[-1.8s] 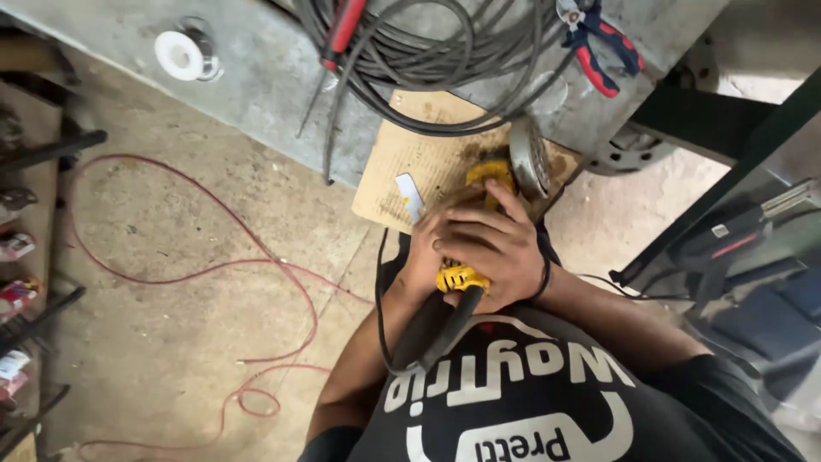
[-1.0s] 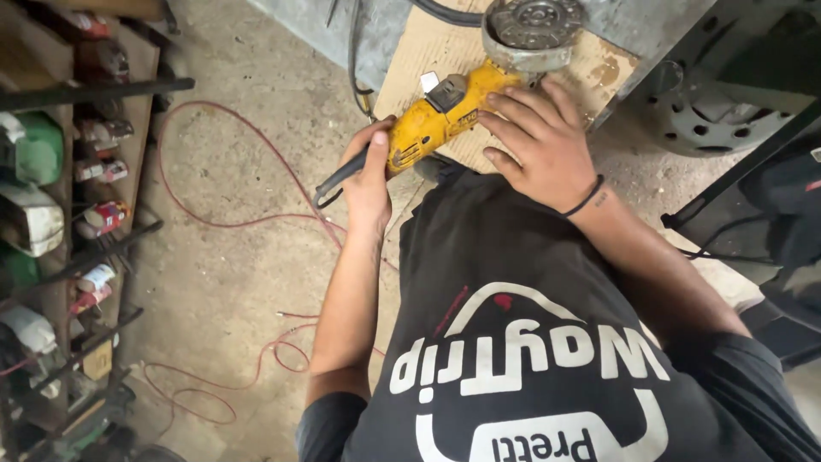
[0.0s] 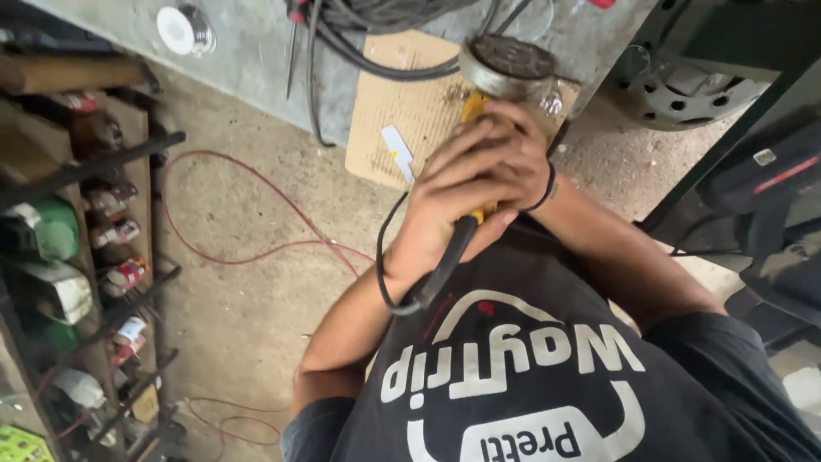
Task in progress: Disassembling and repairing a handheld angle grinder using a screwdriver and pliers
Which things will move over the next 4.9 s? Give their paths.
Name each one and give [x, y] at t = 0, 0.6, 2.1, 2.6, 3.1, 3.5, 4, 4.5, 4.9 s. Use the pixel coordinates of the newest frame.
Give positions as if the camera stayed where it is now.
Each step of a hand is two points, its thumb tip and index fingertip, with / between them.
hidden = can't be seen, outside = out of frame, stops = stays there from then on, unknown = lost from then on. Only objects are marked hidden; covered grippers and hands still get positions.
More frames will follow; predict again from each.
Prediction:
yellow angle grinder: [488, 135] [493, 95] [464, 154] [434, 193] [417, 166] [431, 138] [448, 180] [448, 176] [435, 179]
left hand: [518, 207]/[521, 191] [513, 165]/[521, 156] [526, 207]/[511, 215] [377, 211]/[435, 184] [334, 162]/[380, 124] [410, 164]/[391, 111] [467, 210]/[431, 142] [452, 185]/[462, 134] [397, 141]/[453, 106]
right hand: [481, 172]/[462, 135] [494, 215]/[460, 207] [475, 196]/[463, 182] [429, 221]/[452, 119] [418, 198]/[437, 115] [428, 192]/[465, 110] [454, 202]/[474, 145] [483, 211]/[482, 169] [491, 181]/[483, 159]

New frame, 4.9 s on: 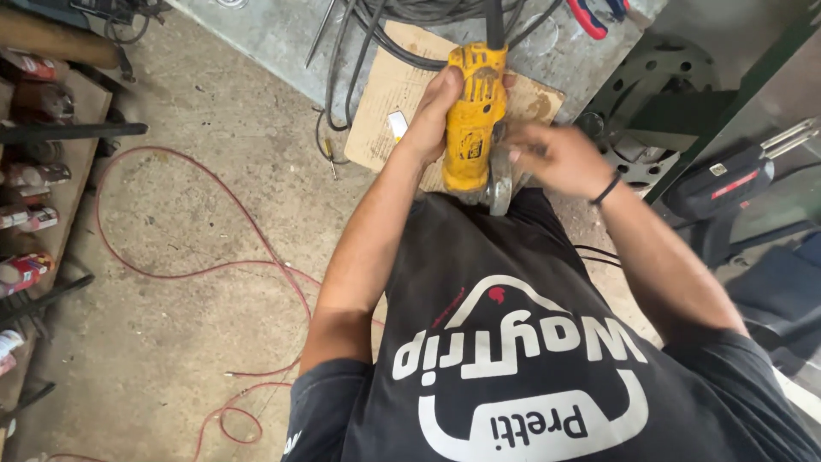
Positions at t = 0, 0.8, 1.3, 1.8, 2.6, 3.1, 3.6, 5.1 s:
yellow angle grinder: [473, 128] [479, 149] [487, 157] [491, 161] [486, 167] [464, 154] [450, 151] [442, 154]
red and blue cutting pliers: [595, 13] outside [723, 4] [721, 19] [718, 50] [576, 17] hidden [553, 19]
left hand: [454, 75]/[498, 66] [469, 133]/[476, 95] [511, 160]/[506, 93] [520, 161]/[517, 110] [505, 162]/[498, 109] [418, 127]/[485, 107] [402, 127]/[431, 107] [455, 156]/[421, 118]
right hand: [510, 155]/[502, 139] [561, 33]/outside [672, 71]/outside [721, 171]/[727, 125] [621, 132]/outside [552, 56]/[590, 3] [495, 69]/[486, 56] unknown

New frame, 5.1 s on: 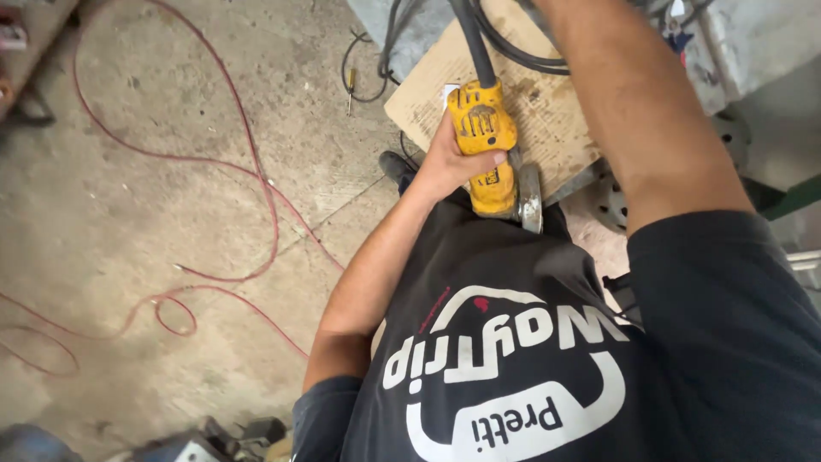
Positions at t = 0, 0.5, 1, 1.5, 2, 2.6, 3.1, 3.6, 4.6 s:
yellow angle grinder: [489, 157] [485, 126] [465, 125] [494, 110] [497, 112] [501, 113] [492, 94] [489, 76] [487, 68]
red-handled screwdriver: hidden hidden hidden [628, 79] [581, 41] [565, 84] [552, 143] [569, 130] [614, 148]
left hand: [500, 163]/[483, 110] [501, 112]/[485, 71] [484, 118]/[459, 59] [518, 71]/[472, 25] [517, 71]/[485, 23] [520, 71]/[489, 23] [563, 105]/[581, 80] [551, 98]/[567, 91] [546, 99]/[567, 74]

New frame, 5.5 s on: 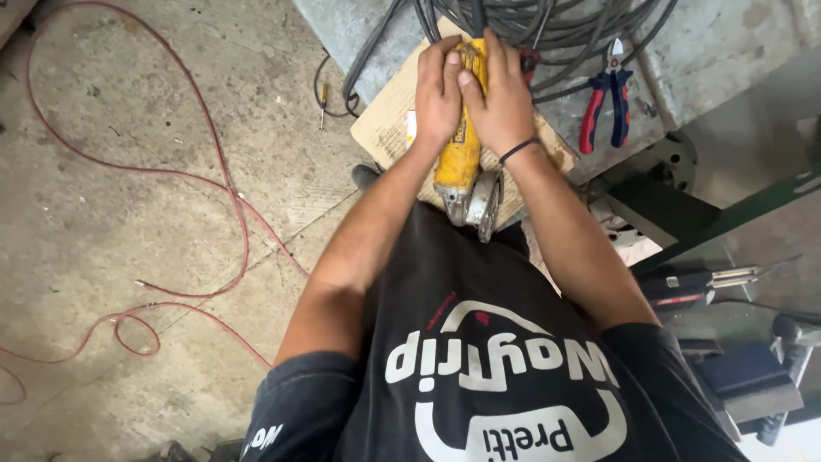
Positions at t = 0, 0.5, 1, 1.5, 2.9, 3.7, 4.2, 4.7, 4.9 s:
yellow angle grinder: [463, 139] [466, 148] [539, 182] [522, 193] [480, 161] [411, 97] [369, 95] [399, 126] [447, 95]
left hand: [450, 53]/[458, 37] [438, 87]/[455, 62] [418, 169]/[431, 153] [445, 178]/[442, 174] [477, 144]/[481, 136] [380, 36]/[389, 37] [378, 40]/[392, 46] [382, 72]/[391, 76] [396, 78]/[409, 76]
right hand: [464, 69]/[488, 27] [455, 106]/[505, 47] [543, 189]/[564, 141] [500, 226]/[545, 181] [485, 209]/[492, 195] [411, 133]/[426, 61] [333, 157]/[383, 84] [403, 16]/[355, 75] [326, 6]/[327, 76]

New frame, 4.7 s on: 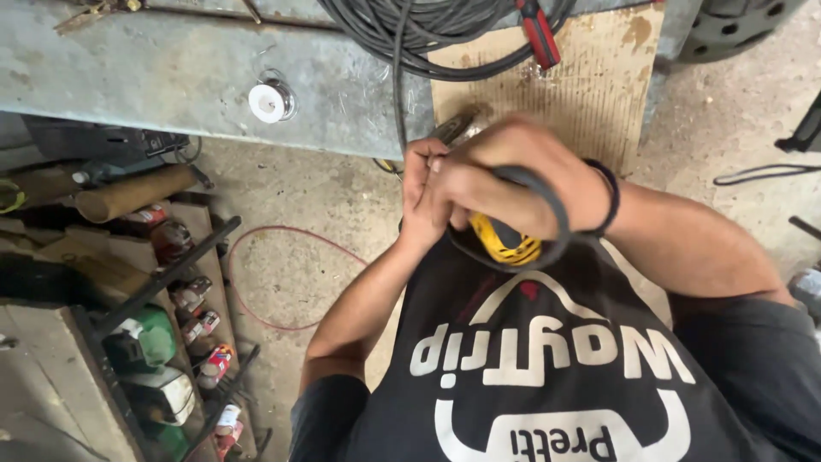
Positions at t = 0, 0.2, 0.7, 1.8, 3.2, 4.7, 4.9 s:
yellow angle grinder: [490, 205] [504, 151] [491, 136] [472, 198] [471, 182] [476, 180] [478, 181]
left hand: [438, 166]/[444, 156] [451, 161]/[456, 145] [430, 123]/[442, 114] [501, 190]/[515, 172] [504, 191]/[525, 210] [509, 195]/[528, 210] [508, 197]/[530, 211]
right hand: [448, 183]/[441, 224] [398, 224]/[426, 243] [329, 304]/[363, 271] [507, 188]/[500, 172] [514, 255]/[505, 241] [503, 246]/[514, 233] [508, 244]/[519, 241]

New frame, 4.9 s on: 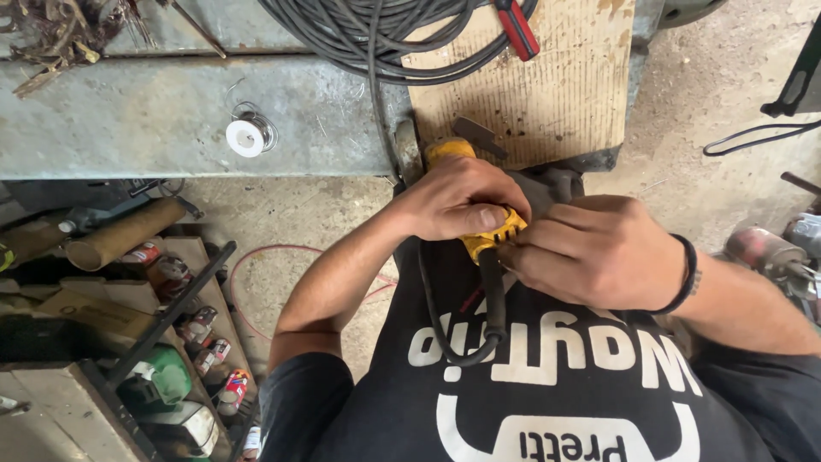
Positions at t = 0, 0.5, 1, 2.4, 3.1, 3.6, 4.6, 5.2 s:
yellow angle grinder: [470, 199] [471, 200] [473, 196] [484, 203] [474, 199] [502, 184] [529, 203] [520, 210]
red-handled screwdriver: [514, 23] [514, 23] [514, 23] [514, 23] [498, 30] [727, 262] outside [734, 329]
left hand: [503, 217]/[526, 219] [492, 233]/[526, 220] [470, 239]/[506, 174] [489, 187]/[524, 183] [484, 180]/[514, 187] [530, 191]/[547, 196] [555, 209]/[557, 221] [552, 220]/[554, 232]
right hand: [510, 260]/[520, 255] [522, 251]/[506, 251] [533, 231]/[541, 223] [580, 139]/[584, 108] [501, 48]/[519, 27] [780, 222]/[762, 257] [749, 350]/[776, 280] [692, 378]/[708, 335]

